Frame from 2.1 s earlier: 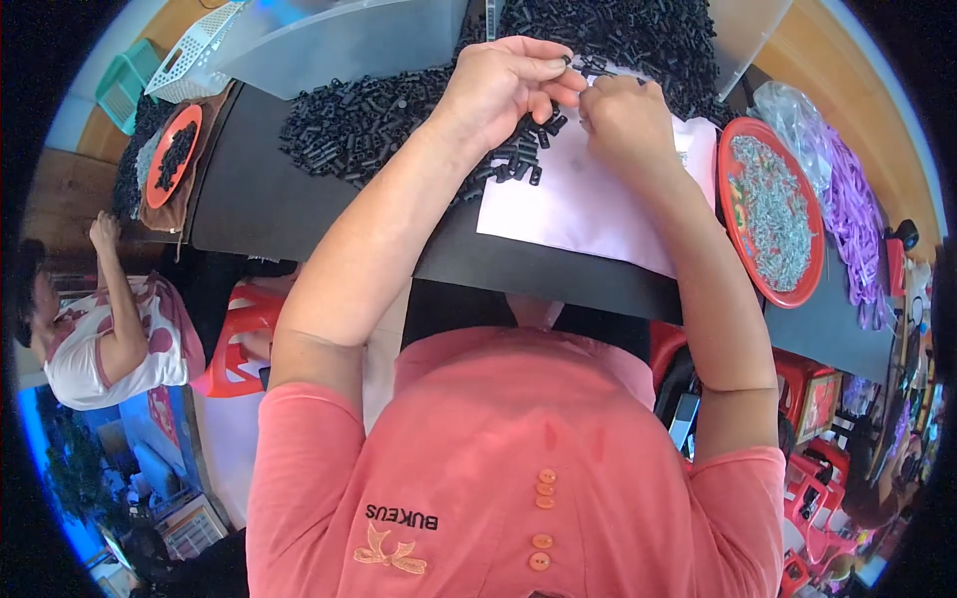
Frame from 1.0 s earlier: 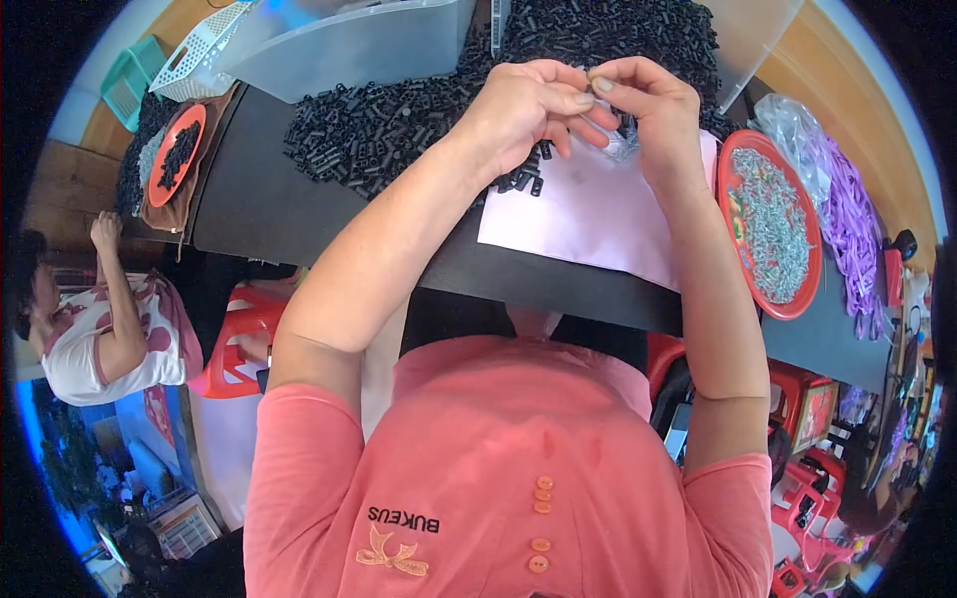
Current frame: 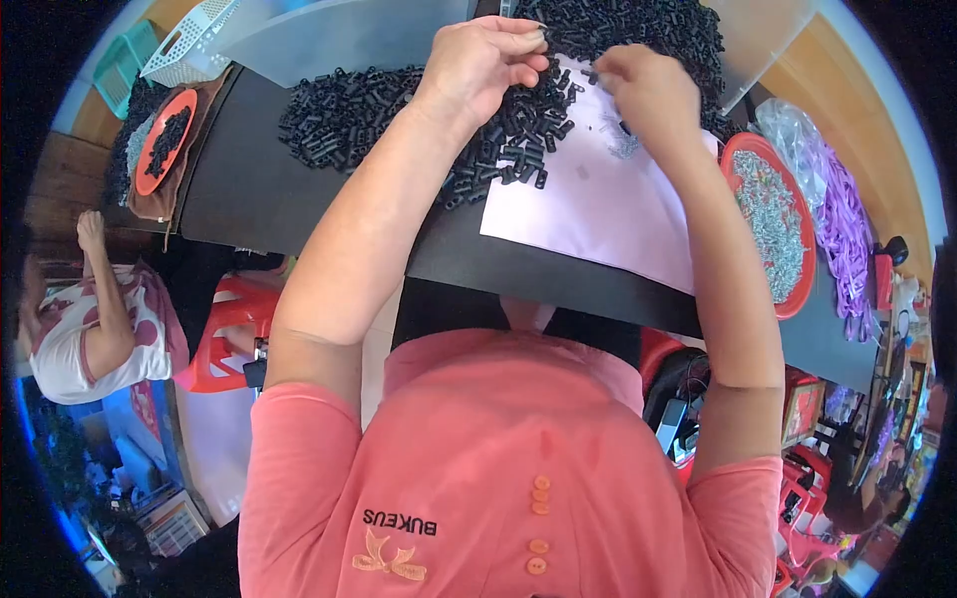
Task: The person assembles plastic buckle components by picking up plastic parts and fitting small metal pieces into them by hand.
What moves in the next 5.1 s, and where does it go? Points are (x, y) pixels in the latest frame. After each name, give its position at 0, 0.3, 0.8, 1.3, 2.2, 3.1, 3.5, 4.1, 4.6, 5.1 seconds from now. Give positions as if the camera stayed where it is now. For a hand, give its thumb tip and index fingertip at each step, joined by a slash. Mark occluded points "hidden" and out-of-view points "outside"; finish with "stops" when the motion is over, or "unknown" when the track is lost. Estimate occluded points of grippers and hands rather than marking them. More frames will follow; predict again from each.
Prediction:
black plastic buckle housing: (544, 31) (560, 39) (566, 46) (585, 64) (590, 77) (595, 70) hidden hidden hidden hidden
left hand: (534, 35)/(537, 30) (553, 43)/(559, 41) (559, 48)/(562, 48) (585, 61)/(583, 64) (589, 75)/(588, 75) (586, 70)/(587, 75) (598, 72)/(594, 79) unknown
right hand: (613, 77)/(606, 71) (591, 82)/(579, 78) (596, 66)/(593, 60) (601, 51)/(592, 47) (603, 71)/(598, 66) (577, 79)/(600, 67) (565, 84)/(594, 72) (600, 69)/(603, 64) (538, 118)/(534, 113) (544, 113)/(546, 113)

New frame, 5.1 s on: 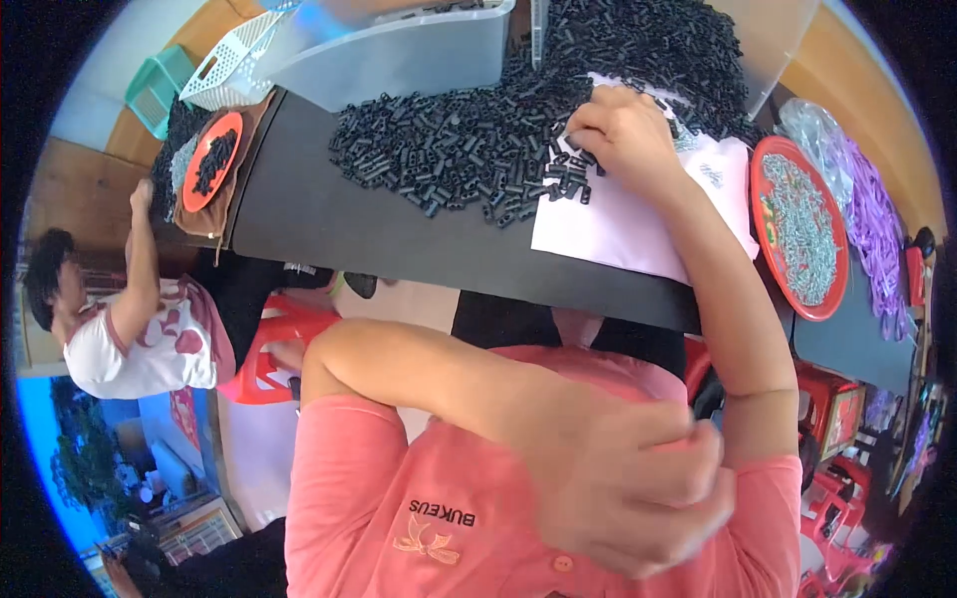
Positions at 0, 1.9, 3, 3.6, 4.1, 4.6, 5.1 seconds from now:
small metal spring: hidden (636, 115) (636, 140) (635, 146) (635, 148) (657, 117) (655, 124)
left hand: (650, 538)/(689, 507) (639, 125)/(632, 134) (633, 144)/(626, 151) (630, 146)/(626, 158) (633, 152)/(626, 160) (609, 131)/(611, 124) (606, 155)/(607, 147)
right hand: (581, 131)/(582, 131) (654, 119)/(654, 133) (651, 141)/(648, 153) (648, 147)/(643, 156) (644, 146)/(639, 154) (667, 119)/(659, 123) (665, 129)/(660, 134)

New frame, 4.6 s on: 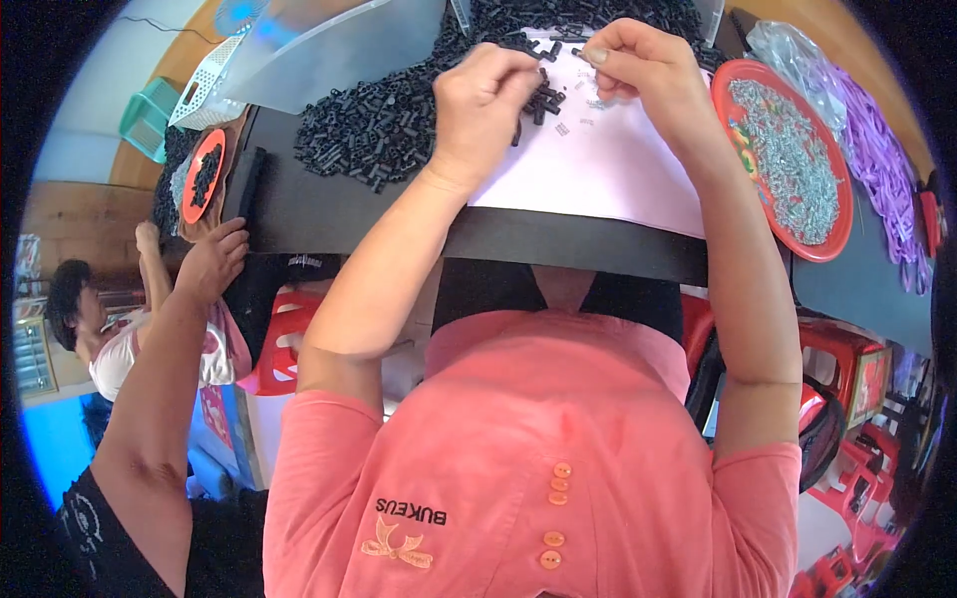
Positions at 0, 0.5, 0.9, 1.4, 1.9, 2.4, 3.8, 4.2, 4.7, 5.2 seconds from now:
black plastic buckle housing: hidden hidden (563, 66) (581, 66) (542, 52) (498, 27) (527, 39) (531, 41) (542, 50) (539, 52)
left hand: (535, 79)/(535, 72) (545, 106)/(547, 98) (561, 67)/(561, 68) (578, 73)/(580, 69) (533, 50)/(535, 53) (490, 26)/(501, 27) (523, 37)/(525, 38) (523, 40)/(530, 45) (534, 46)/(538, 49) (534, 50)/(536, 55)
right hand: (592, 54)/(587, 60) (589, 63)/(588, 70) (596, 60)/(592, 66) (598, 64)/(600, 66) (576, 80)/(562, 52) (586, 28)/(574, 25) (534, 23)/(525, 24) (541, 30)/(532, 30) (545, 33)/(537, 30) (543, 43)/(539, 39)

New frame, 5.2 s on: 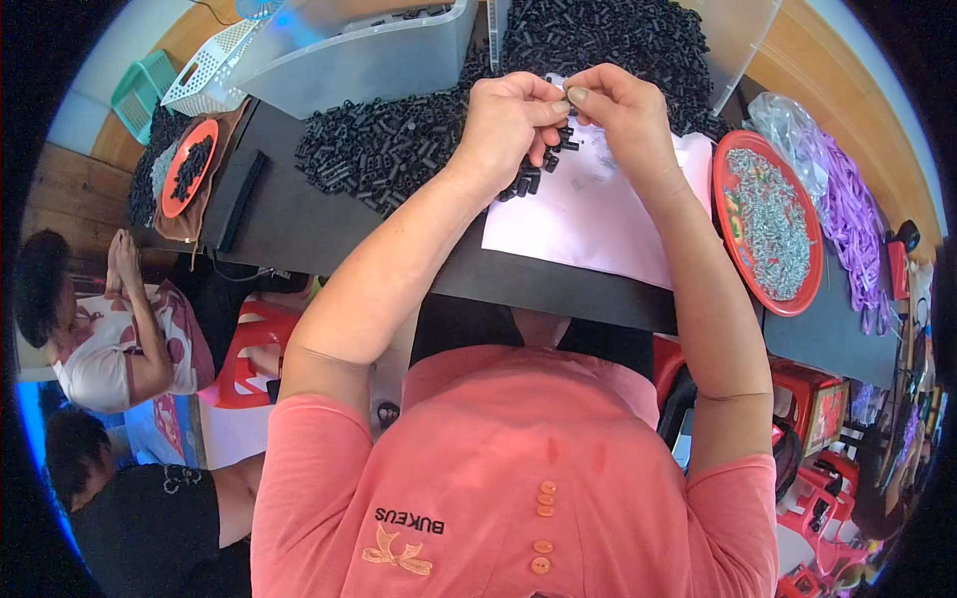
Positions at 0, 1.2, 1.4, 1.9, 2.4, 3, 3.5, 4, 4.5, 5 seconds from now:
black plastic buckle housing: hidden hidden hidden hidden (595, 130) (615, 127) (582, 93) (548, 63) (562, 83) (572, 98)
left hand: (565, 101)/(564, 104) (536, 60)/(535, 65) outside (553, 136)/(562, 127) (582, 135)/(584, 129) (613, 130)/(611, 122) (576, 98)/(577, 95) (542, 66)/(549, 64) (557, 88)/(560, 87) (566, 102)/(564, 98)
right hand: (573, 94)/(568, 88) (534, 85)/(555, 62) (608, 45)/(617, 33) (604, 164)/(600, 159) (621, 136)/(618, 131) (631, 125)/(624, 112) (632, 120)/(626, 105) (637, 90)/(636, 87) (626, 113)/(617, 108) (620, 114)/(615, 109)

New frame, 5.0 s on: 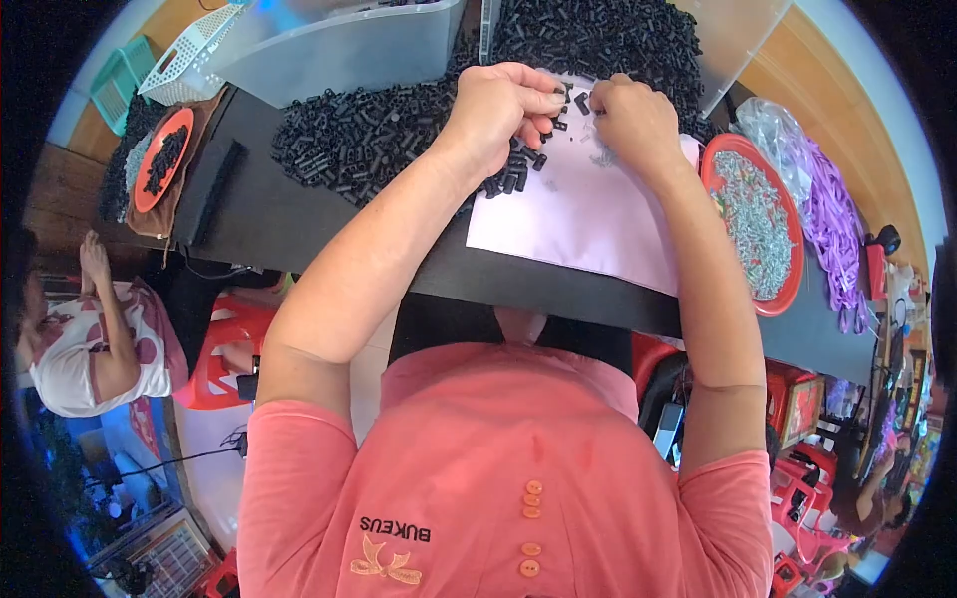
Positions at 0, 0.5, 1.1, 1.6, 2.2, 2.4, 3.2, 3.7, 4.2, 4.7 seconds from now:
right hand: (609, 113)/(604, 107) (586, 98)/(586, 91) (569, 90)/(565, 78) (569, 91)/(566, 80) (575, 91)/(571, 82) (575, 87)/(571, 85) (578, 88)/(581, 91) (579, 88)/(579, 90) (570, 100)/(575, 90) (561, 114)/(586, 104)

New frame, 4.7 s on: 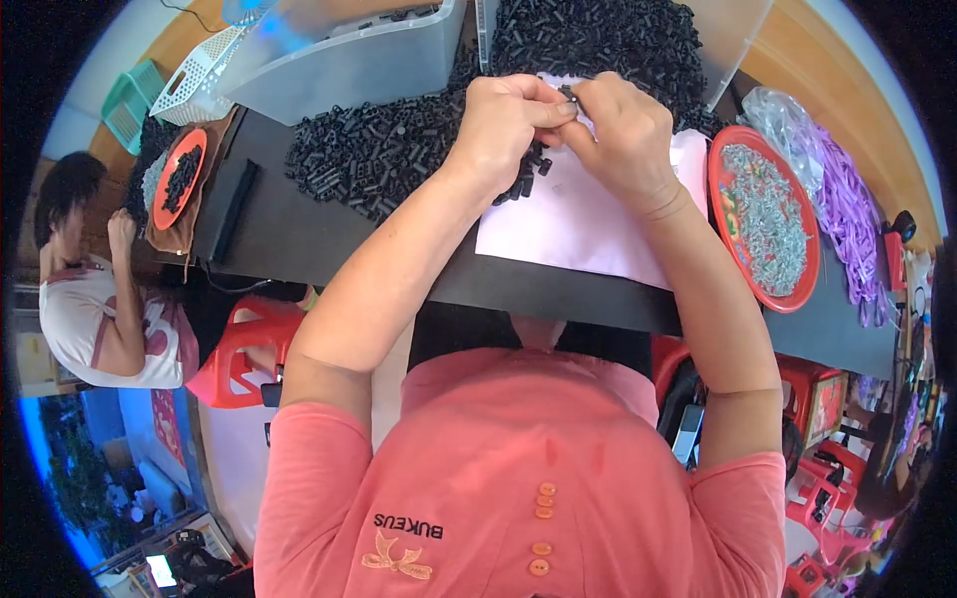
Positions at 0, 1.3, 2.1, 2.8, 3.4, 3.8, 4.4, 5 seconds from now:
black plastic buckle housing: hidden hidden (565, 91) (576, 93) (581, 101) stops
left hand: (571, 103)/(569, 108) (540, 88)/(535, 87) (552, 86)/(554, 87) (562, 93)/(573, 86) (568, 96)/(575, 95) (568, 99)/(571, 99) (581, 102)/(579, 102) (573, 98)/(578, 90)
right hand: (562, 116)/(585, 104) (564, 152)/(557, 144) (608, 119)/(605, 111) (601, 94)/(600, 95) (590, 88)/(584, 90) (608, 85)/(600, 86) (597, 93)/(589, 93) (594, 90)/(591, 91)

